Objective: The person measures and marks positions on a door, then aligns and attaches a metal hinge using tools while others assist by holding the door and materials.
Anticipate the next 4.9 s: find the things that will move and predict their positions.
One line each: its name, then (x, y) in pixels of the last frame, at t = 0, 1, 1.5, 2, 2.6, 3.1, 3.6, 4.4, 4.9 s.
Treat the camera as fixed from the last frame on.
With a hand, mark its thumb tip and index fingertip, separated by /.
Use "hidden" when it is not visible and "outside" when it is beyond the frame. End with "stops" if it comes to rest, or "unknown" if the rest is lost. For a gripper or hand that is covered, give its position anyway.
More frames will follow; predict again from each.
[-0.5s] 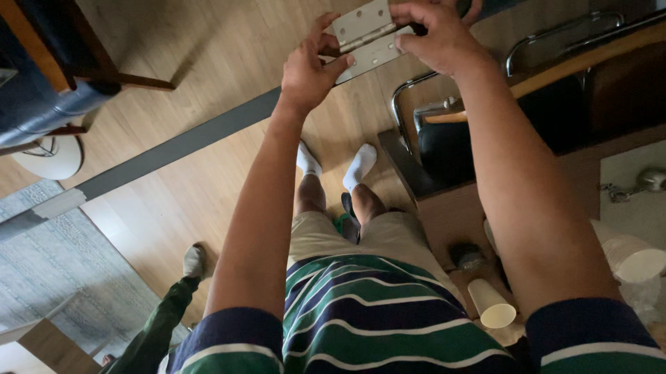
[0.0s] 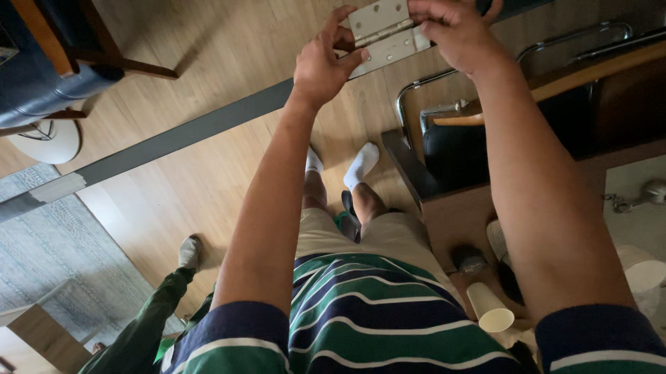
left hand: (366, 56)/(350, 6) (368, 50)/(352, 28) (340, 63)/(348, 16) (369, 73)/(353, 14) (357, 65)/(351, 18) (374, 67)/(348, 30) (368, 66)/(343, 15) (368, 60)/outside (366, 65)/outside
right hand: (418, 29)/(403, 13) (415, 32)/(417, 25) (413, 43)/(413, 24) (409, 45)/(409, 24) (410, 46)/(406, 29) (410, 45)/(412, 33) (507, 45)/(517, 30) (402, 200)/(403, 185) (401, 201)/(399, 190)

